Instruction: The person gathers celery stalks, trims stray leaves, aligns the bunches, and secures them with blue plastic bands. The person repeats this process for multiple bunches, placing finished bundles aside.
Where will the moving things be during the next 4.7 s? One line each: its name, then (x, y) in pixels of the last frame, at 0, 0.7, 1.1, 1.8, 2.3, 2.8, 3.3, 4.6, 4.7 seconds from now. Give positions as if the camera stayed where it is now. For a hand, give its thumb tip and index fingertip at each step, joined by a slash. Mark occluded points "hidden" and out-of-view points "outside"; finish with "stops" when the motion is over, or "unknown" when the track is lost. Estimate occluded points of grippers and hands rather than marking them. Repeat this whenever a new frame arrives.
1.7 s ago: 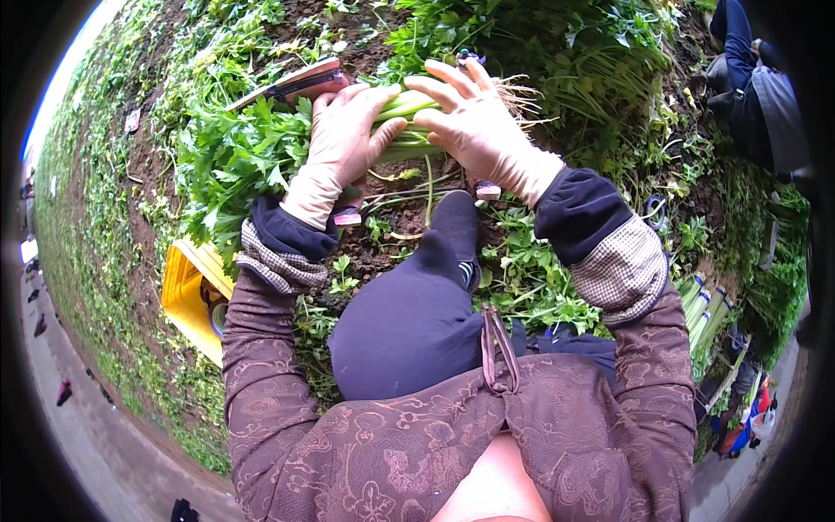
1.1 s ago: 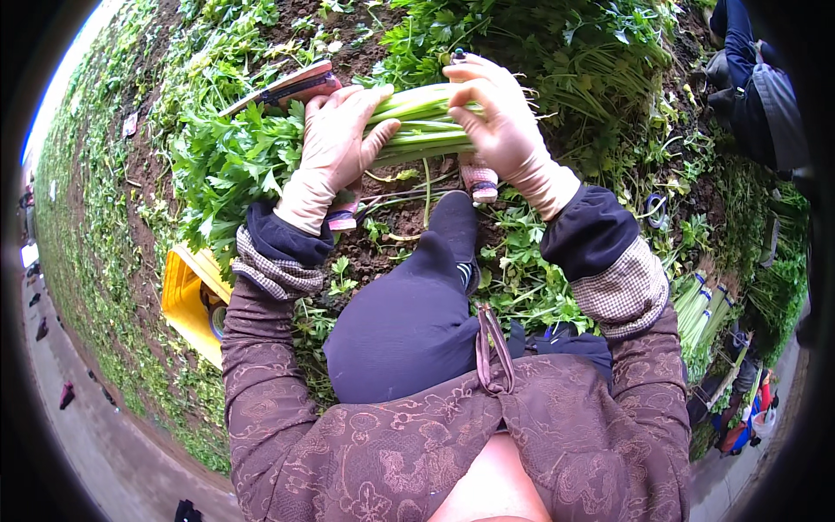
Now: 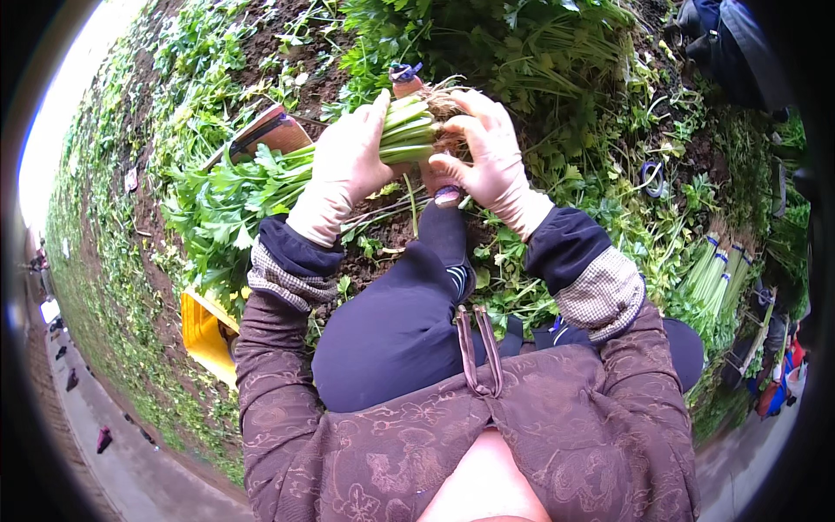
celery bunch with roots: (320, 163) (315, 175) (303, 174) (308, 164) (300, 155) (305, 155) (339, 140) (393, 143) (391, 142)
left hand: (404, 165)/(379, 91) (384, 145)/(389, 96) (398, 147)/(388, 113) (380, 182)/(374, 161) (407, 148)/(399, 108) (399, 139)/(395, 107) (420, 145)/(411, 98) (455, 150)/(449, 90) (451, 147)/(445, 90)
right hand: (434, 161)/(448, 120) (411, 116)/(420, 93) (398, 154)/(404, 112) (425, 146)/(416, 96) (424, 142)/(414, 94) (422, 157)/(434, 85) (459, 126)/(431, 90) (466, 89)/(459, 90) (463, 89)/(456, 92)

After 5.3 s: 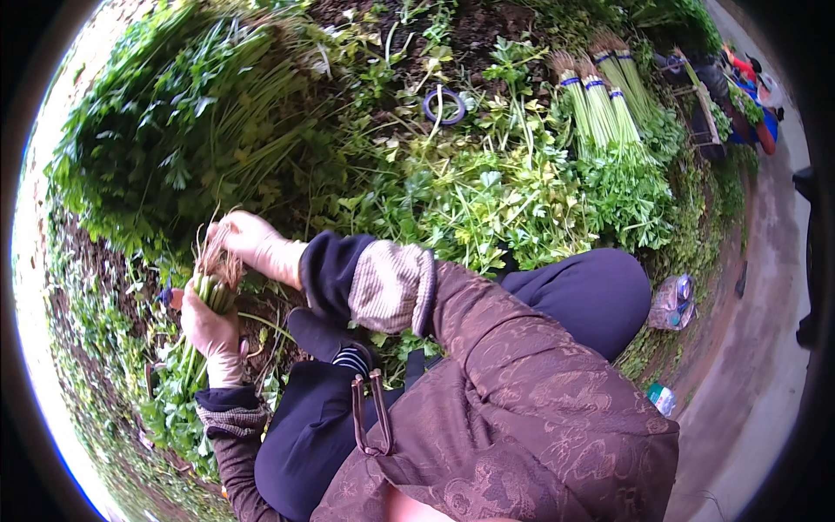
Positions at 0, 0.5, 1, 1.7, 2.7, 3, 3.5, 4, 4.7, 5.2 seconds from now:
celery bunch with roots: (198, 337) (194, 333) (198, 341) (199, 346) (203, 362) (203, 359) (200, 352) (199, 359) (200, 357) (203, 353)
blue tape roll: (444, 106) (436, 107) (435, 108) (251, 144) (167, 285) (168, 280) (170, 275) (169, 280) (189, 271) (228, 337)
left hand: (224, 295)/(191, 277) (213, 314)/(175, 297) (213, 310)/(182, 296) (232, 297)/(196, 282) (233, 302)/(199, 282) (234, 301)/(204, 281) (244, 295)/(197, 280) (247, 301)/(195, 281) (238, 300)/(201, 278) (234, 296)/(207, 275)
right hand: (214, 227)/(221, 231) (441, 114)/(452, 113) (436, 108)/(441, 106) (276, 115)/(266, 128) (159, 247)/(172, 248) (194, 287)/(181, 263) (168, 250)/(178, 252) (169, 259)/(170, 273) (206, 268)/(207, 270) (255, 342)/(239, 336)

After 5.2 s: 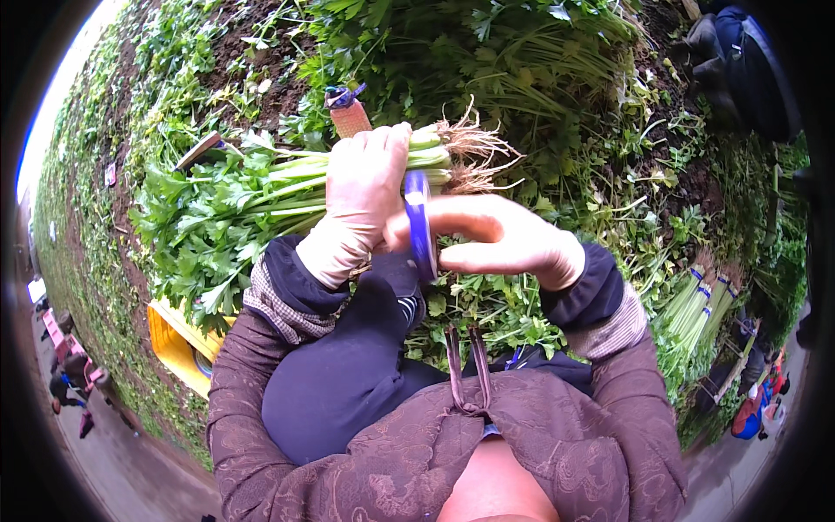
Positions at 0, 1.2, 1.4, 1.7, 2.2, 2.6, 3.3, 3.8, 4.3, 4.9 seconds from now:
celery bunch with roots: (307, 187) (303, 181) (297, 180) (303, 198) (299, 199) (300, 195) (302, 200) (298, 203) (302, 203) (258, 181)
blue tape roll: (420, 235) (430, 217) (422, 230) (382, 162) (426, 129) (419, 270) (392, 167) (370, 77) (379, 49) (387, 25)
left hand: (403, 172)/(408, 128) (392, 183)/(389, 99) (399, 188)/(395, 112) (420, 169)/(408, 143) (404, 197)/(401, 155) (397, 184)/(388, 114) (401, 195)/(398, 152) (397, 212)/(394, 141) (390, 209)/(410, 166) (332, 152)/(342, 101)
right hand: (445, 268)/(409, 232) (419, 181)/(411, 199) (426, 200)/(408, 228) (395, 247)/(363, 163) (399, 134)/(406, 149) (410, 211)/(399, 263) (403, 179)/(395, 186) (375, 163)/(343, 98) (407, 184)/(390, 176) (340, 53)/(353, 53)

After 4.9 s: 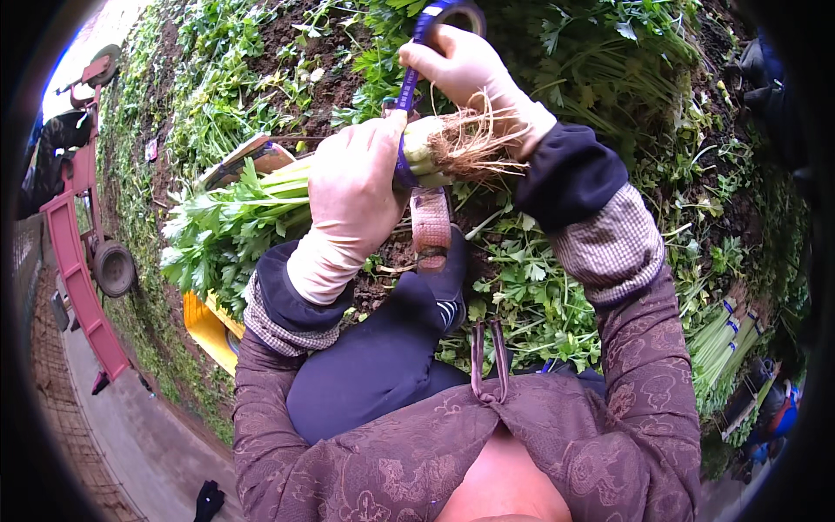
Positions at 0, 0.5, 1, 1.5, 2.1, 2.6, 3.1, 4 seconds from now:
celery bunch with roots: (313, 185) (278, 173) hidden outside outside (726, 413) (711, 350) (711, 350)
blue tape roll: (450, 26) (558, 148) (620, 185) (671, 223) stops
left hand: (392, 160)/(405, 110) (371, 158)/(338, 92) unknown
right hand: (403, 55)/(414, 54) (518, 160)/(539, 161) unknown

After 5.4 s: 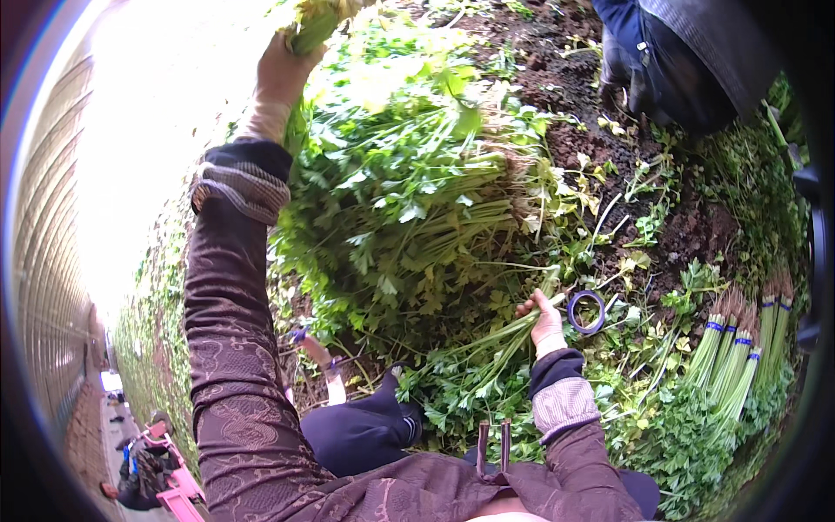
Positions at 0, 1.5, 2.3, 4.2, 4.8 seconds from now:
loose celery bunch with yellowish leaves: (496, 346) (487, 513) (491, 517) outside (500, 514)
left hand: (325, 47)/(298, 37) (465, 509)/(487, 474) (452, 503)/(467, 474) outside outside/(517, 494)
right hand: (538, 288)/(534, 296) outside/(494, 495) outside/(494, 506) outside outside/(561, 486)

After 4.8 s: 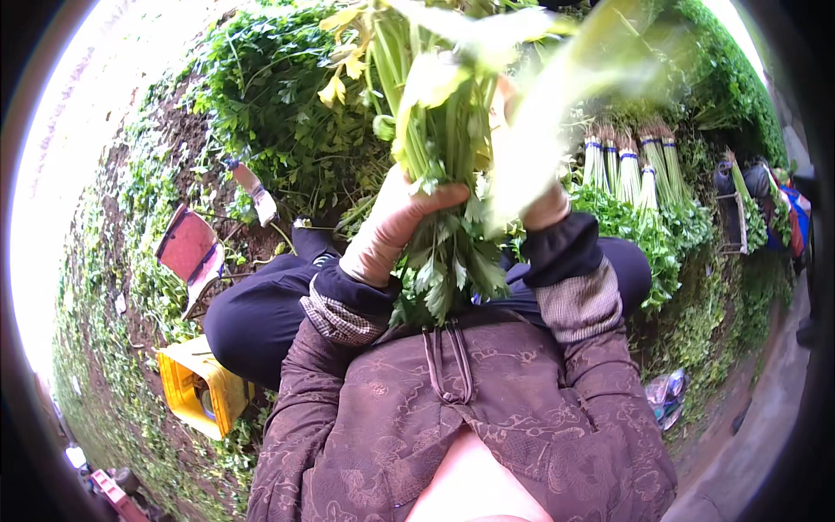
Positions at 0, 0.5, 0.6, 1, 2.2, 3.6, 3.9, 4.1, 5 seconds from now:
loose celery bunch with yellowish leaves: (441, 144) (425, 182) (433, 206) (446, 211) (514, 128) (516, 152) (518, 145) (528, 151) (546, 167)
yellowish celery leaf scraps: hidden hidden hidden hidden (388, 94) (369, 57) (304, 121) hidden hidden
left hand: (452, 196)/(452, 159) (384, 169)/(359, 168) (376, 183)/(360, 189) (425, 214)/(422, 219) (465, 128)/(444, 119) (361, 102)/(375, 105) (343, 120)/(350, 124) (422, 147)/(421, 128) (332, 115)/(345, 116)
right hand: (500, 107)/(470, 87) (428, 215)/(427, 212) (432, 219)/(427, 224) (450, 209)/(442, 214) (563, 192)/(543, 161) (577, 195)/(565, 156) (588, 193)/(573, 150) (585, 190)/(570, 147) (605, 169)/(575, 124)

